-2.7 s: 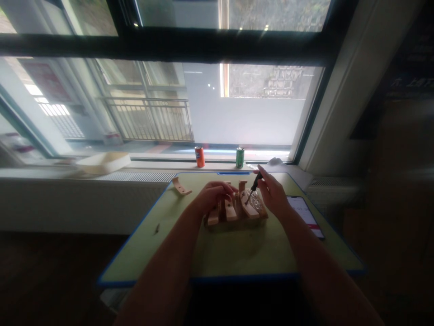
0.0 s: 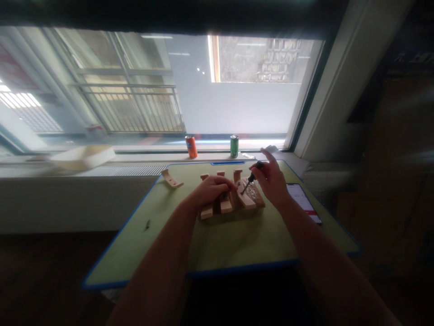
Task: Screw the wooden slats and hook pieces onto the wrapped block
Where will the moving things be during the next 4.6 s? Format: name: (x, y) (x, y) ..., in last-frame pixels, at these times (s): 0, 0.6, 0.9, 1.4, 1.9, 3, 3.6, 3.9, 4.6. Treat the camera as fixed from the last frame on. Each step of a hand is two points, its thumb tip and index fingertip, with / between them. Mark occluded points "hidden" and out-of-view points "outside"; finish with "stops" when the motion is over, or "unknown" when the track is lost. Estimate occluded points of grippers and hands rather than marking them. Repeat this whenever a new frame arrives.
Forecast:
right hand: (255, 171)/(257, 153) (251, 172)/(251, 162) (247, 172)/(245, 160) (250, 171)/(255, 163) (252, 172)/(250, 158) (252, 173)/(248, 155) (253, 172)/(251, 162) (252, 171)/(251, 159) (258, 169)/(252, 157)

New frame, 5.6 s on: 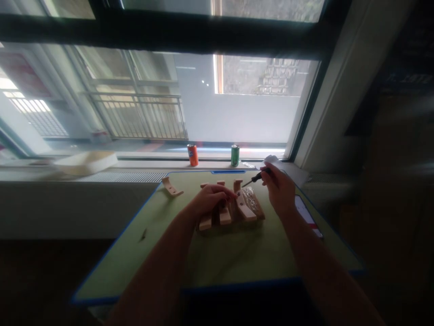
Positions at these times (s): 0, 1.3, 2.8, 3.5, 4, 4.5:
black-handled screwdriver: (256, 177) (240, 170) (239, 174) stops
left hand: (227, 197)/(236, 197) (241, 178)/(238, 178) (243, 182)/(242, 180) stops
right hand: (264, 176)/(263, 164) (238, 169)/(237, 165) stops

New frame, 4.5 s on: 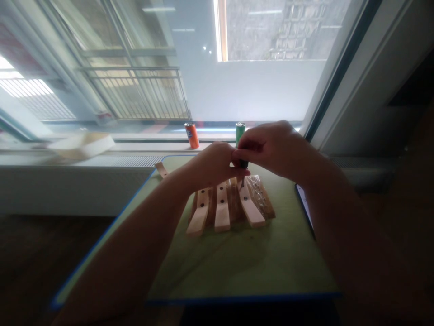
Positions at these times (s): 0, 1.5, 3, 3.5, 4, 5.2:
black-handled screwdriver: (244, 164) (248, 166) (252, 171) stops
left hand: (248, 173)/(243, 169) (249, 171)/(250, 167) (255, 170)/(259, 171) (257, 168)/(258, 164) (257, 169)/(259, 164) (258, 171)/(262, 168)
right hand: (236, 153)/(239, 153) (245, 157)/(249, 155) (255, 158)/(259, 156) (255, 157)/(258, 154) (252, 155)/(259, 154) (252, 161)/(258, 160)

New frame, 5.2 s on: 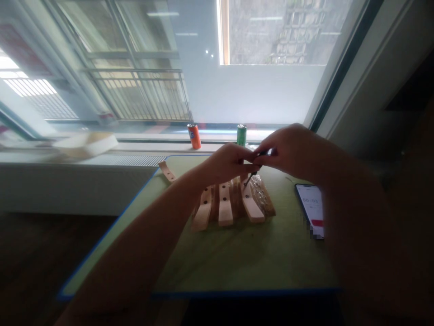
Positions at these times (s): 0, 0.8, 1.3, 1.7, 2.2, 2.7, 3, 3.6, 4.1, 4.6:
right hand: (255, 162)/(260, 161) (264, 161)/(266, 160) (261, 163)/(263, 161) (251, 158)/(257, 157) (259, 157)/(263, 161) (257, 153)/(261, 158) (259, 157)/(252, 159) (249, 151)/(258, 157) (251, 151)/(265, 158) (258, 163)/(264, 161)

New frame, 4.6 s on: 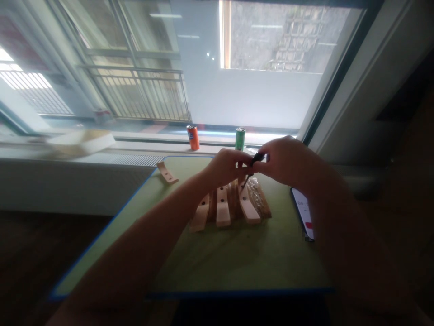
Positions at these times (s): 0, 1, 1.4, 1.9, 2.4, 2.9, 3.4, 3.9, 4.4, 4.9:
left hand: (255, 171)/(258, 167) (262, 174)/(266, 171) (259, 172)/(260, 170) (258, 173)/(260, 171) (259, 179)/(257, 176) (257, 176)/(255, 177) (256, 175)/(254, 171) (257, 172)/(255, 171) (254, 175)/(253, 165) (252, 169)/(251, 164)
right hand: (255, 165)/(261, 163) (256, 161)/(259, 165) (251, 162)/(257, 164) (255, 162)/(256, 163) (243, 162)/(264, 166) (251, 167)/(256, 168) (242, 160)/(257, 167) (246, 162)/(259, 167) (249, 157)/(265, 165) (253, 162)/(251, 162)

